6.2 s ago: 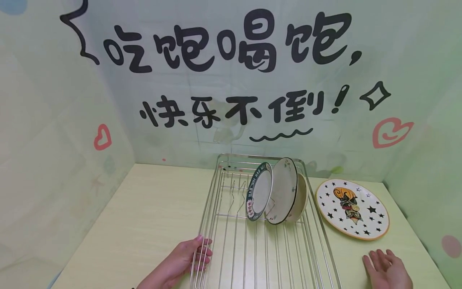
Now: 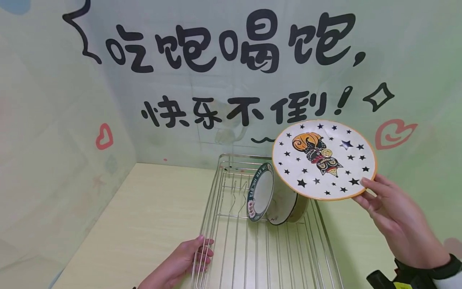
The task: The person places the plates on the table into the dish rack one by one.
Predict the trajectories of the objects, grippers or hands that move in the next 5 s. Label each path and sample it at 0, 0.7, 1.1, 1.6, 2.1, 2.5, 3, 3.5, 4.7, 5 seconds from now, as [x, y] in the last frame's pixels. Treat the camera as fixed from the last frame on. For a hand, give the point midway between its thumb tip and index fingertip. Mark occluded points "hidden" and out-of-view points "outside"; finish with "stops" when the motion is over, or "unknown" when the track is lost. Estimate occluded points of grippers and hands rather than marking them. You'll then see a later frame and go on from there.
white star-patterned plate with orange rim: [323, 165] [283, 153] [273, 153] [266, 158] [264, 161] [261, 160] [257, 167] [254, 166] [246, 170] [244, 172]

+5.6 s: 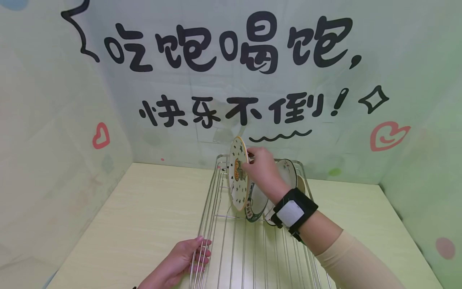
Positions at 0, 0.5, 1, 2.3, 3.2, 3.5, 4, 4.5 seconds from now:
white star-patterned plate with orange rim: [239, 173] [237, 174] [238, 175] [239, 181] [239, 185] stops
right hand: [240, 157] [238, 159] [237, 159] [241, 169] [242, 178] [243, 179] [244, 179] [250, 188]

